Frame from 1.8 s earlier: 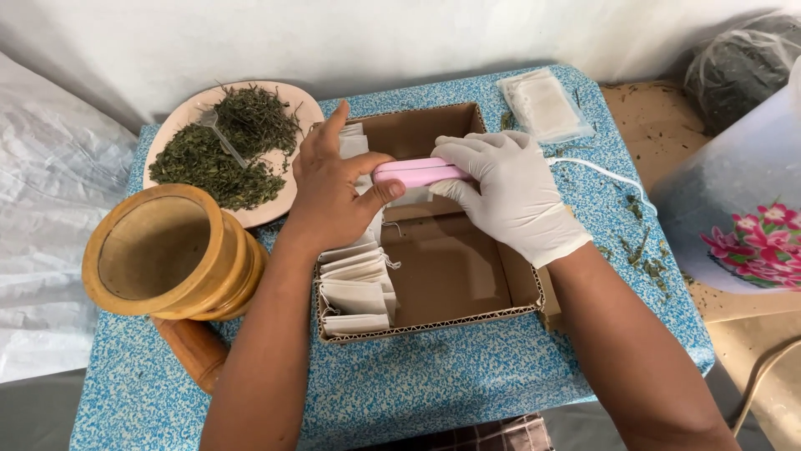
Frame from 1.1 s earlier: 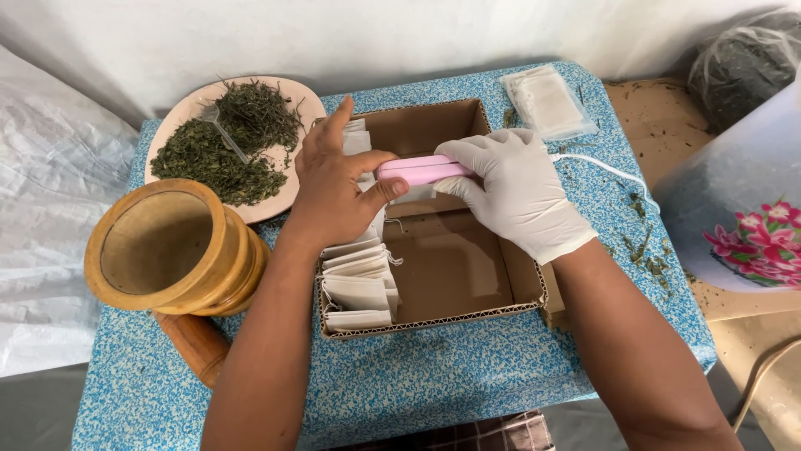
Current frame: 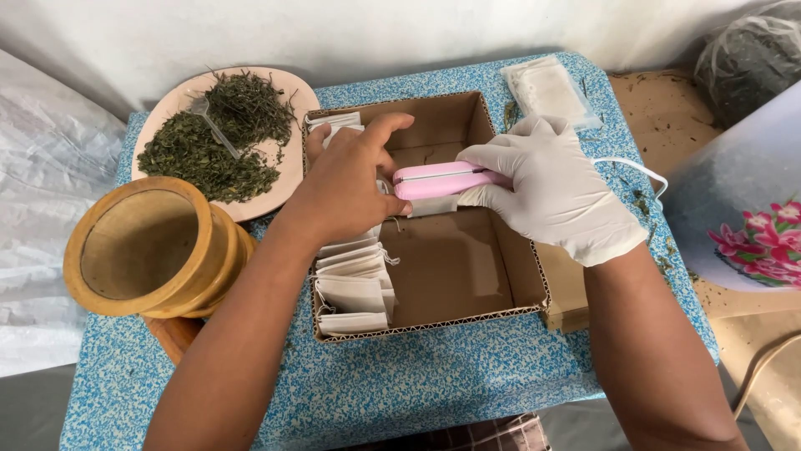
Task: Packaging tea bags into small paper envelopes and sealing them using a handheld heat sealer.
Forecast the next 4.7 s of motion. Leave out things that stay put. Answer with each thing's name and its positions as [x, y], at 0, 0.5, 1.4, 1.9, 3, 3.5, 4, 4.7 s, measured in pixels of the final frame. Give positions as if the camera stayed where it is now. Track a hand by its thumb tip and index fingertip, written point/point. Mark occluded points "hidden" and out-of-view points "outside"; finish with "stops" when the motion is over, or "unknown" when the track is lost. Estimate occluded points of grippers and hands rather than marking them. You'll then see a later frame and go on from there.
pink handheld heat sealer: [466, 178] [458, 177] [456, 173] [456, 174] [475, 161] [522, 164] [640, 180] [640, 231]
left hand: [412, 213]/[410, 128] [409, 209]/[402, 133] [402, 204]/[400, 141] [406, 203]/[403, 141] [401, 191]/[395, 134] [461, 179]/[462, 125] [564, 197]/[576, 141] [562, 262]/[567, 194]
right hand: [465, 193]/[457, 178] [462, 192]/[448, 174] [457, 188]/[448, 170] [452, 194]/[447, 170] [470, 188]/[466, 143] [524, 190]/[510, 135] [602, 202]/[618, 146] [620, 248]/[646, 224]

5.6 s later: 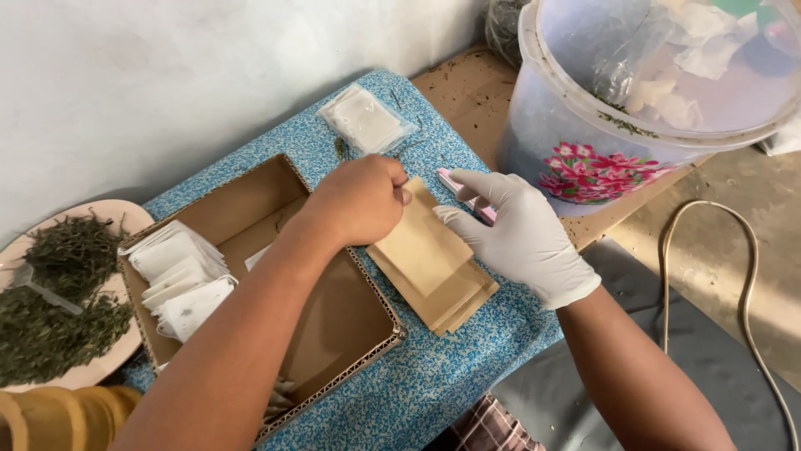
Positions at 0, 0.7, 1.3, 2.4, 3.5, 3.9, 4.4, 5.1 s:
pink handheld heat sealer: [476, 200] [451, 228] [427, 253] stops
brown paper envelope: [419, 238] [212, 202] [232, 240] [231, 259] [212, 251] [204, 255] [207, 249] [216, 252]
left hand: [399, 194]/[401, 200] [168, 231]/[110, 174] [239, 283]/[172, 204] [277, 308]/[192, 209] [270, 287]/[137, 206] [275, 284]/[174, 196] [264, 284]/[129, 204] [250, 283]/[164, 208]
right hand: [432, 216]/[444, 174] [260, 152]/[243, 106] [246, 183]/[222, 157] [212, 239]/[199, 198] [225, 236]/[197, 202] [211, 238]/[196, 199] [223, 228]/[207, 193] [227, 240]/[201, 218]

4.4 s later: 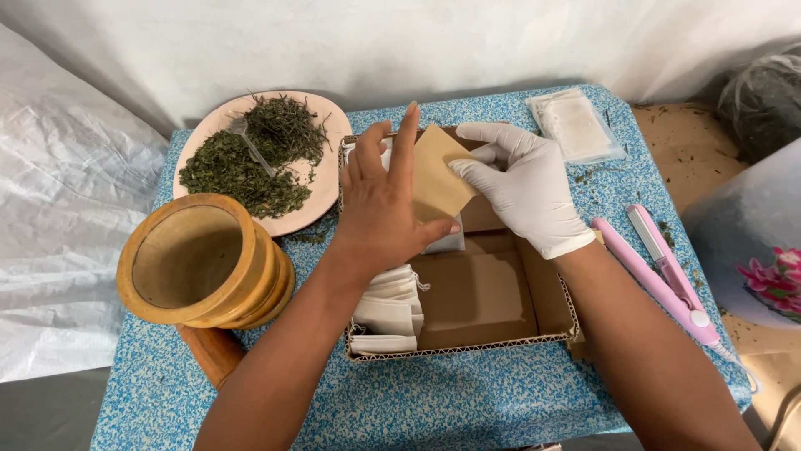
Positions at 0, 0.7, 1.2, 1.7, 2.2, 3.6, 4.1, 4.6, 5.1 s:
brown paper envelope: [436, 175] [437, 182] [438, 184] [439, 193] stops
left hand: [455, 229]/[414, 108] [442, 221]/[421, 125] [447, 231]/[432, 117] [450, 237]/[458, 144] [443, 230]/[459, 152] [445, 227]/[445, 131] [443, 226]/[445, 140] [440, 227]/[448, 140] [440, 229]/[452, 142]
right hand: [456, 164]/[459, 128] [455, 176]/[447, 147] [464, 175]/[462, 141] [454, 172]/[460, 145] [458, 168]/[469, 152] [455, 159]/[450, 148] [455, 170]/[451, 152] [455, 179]/[465, 106] [462, 175]/[475, 98]

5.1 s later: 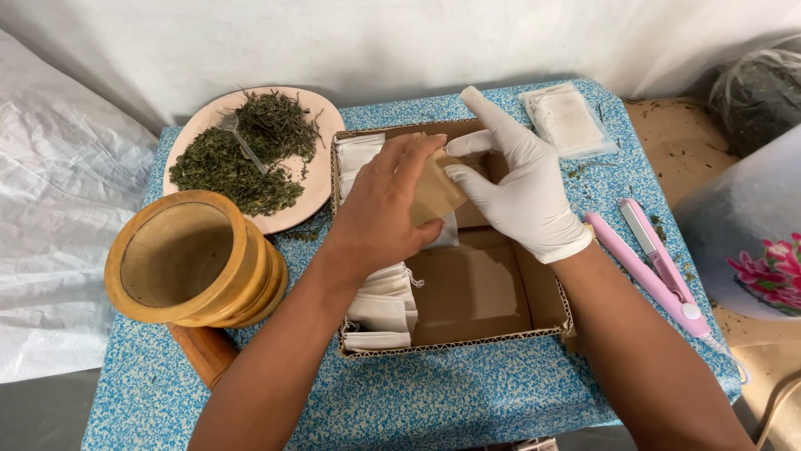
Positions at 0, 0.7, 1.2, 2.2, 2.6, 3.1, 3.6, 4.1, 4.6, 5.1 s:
brown paper envelope: [433, 188] [435, 186] [441, 171] [450, 165] [449, 171] [451, 167] [453, 163] [453, 146] [458, 148] [460, 147]
left hand: [433, 225]/[443, 137] [439, 222]/[446, 128] [396, 204]/[396, 126] [463, 196]/[460, 141] [456, 199]/[451, 144] [452, 196]/[444, 140] [450, 190]/[455, 135] [448, 188]/[443, 117] [462, 197]/[445, 105] [455, 202]/[437, 117]
right hand: [453, 170]/[465, 92] [452, 164]/[460, 100] [462, 145]/[480, 103] [461, 147]/[478, 115] [452, 155]/[472, 117] [448, 163]/[462, 102] [455, 174]/[458, 101] [452, 161]/[492, 75] [464, 156]/[486, 83] [459, 161]/[492, 81]

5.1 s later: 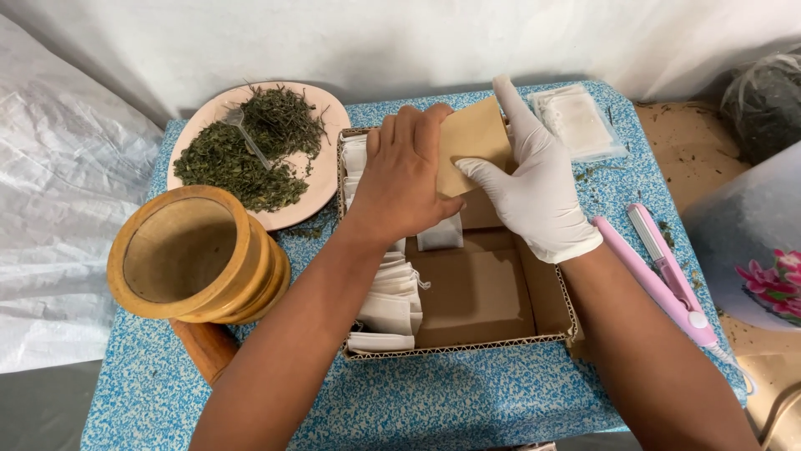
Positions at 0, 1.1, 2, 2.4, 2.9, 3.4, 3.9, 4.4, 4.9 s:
brown paper envelope: [468, 148] [469, 150] [467, 153] [463, 146] [463, 156] [462, 153] [455, 159] [448, 157] [437, 148]
left hand: [461, 204]/[445, 117] [472, 221]/[453, 115] [464, 208]/[448, 124] [447, 190]/[439, 129] [460, 209]/[447, 133] [455, 206]/[440, 131] [469, 211]/[437, 120] [461, 201]/[436, 128] [463, 180]/[424, 109]
right hand: [467, 163]/[503, 81] [470, 156]/[506, 79] [466, 163]/[499, 79] [463, 166]/[496, 80] [462, 175]/[499, 69] [465, 172]/[520, 61] [469, 177]/[488, 76] [457, 172]/[473, 97] [518, 133]/[504, 103]

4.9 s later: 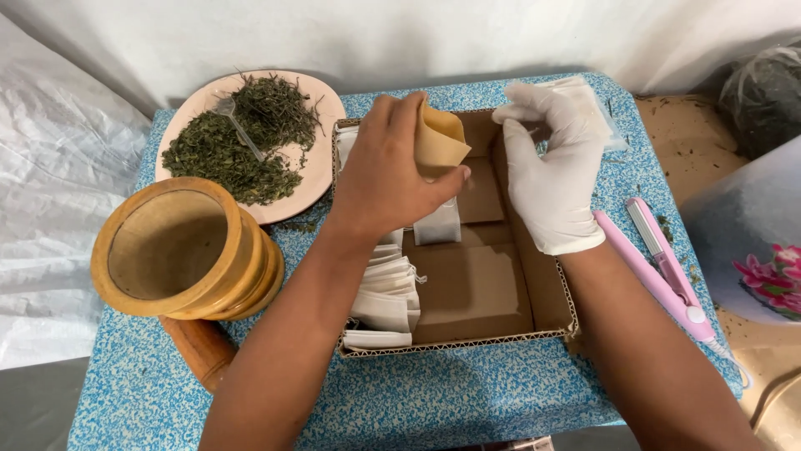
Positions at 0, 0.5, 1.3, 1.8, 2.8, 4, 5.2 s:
white tea bag: [437, 220] [437, 220] [470, 178] [479, 130] [469, 142] [472, 114] [461, 114]
brown paper envelope: [438, 140] [426, 136] [427, 143] [444, 155] [437, 163] [439, 172] [438, 171]
left hand: [465, 173]/[425, 99] [461, 168]/[412, 95] [461, 180]/[417, 100] [476, 205]/[434, 110] [466, 200]/[439, 145] [458, 208]/[428, 106] [464, 211]/[426, 107]
right hand: [522, 125]/[508, 93] [456, 176]/[461, 181] [474, 176]/[470, 148] [487, 162]/[479, 107] [489, 165]/[451, 118] [490, 135]/[495, 73] [455, 158]/[474, 104]

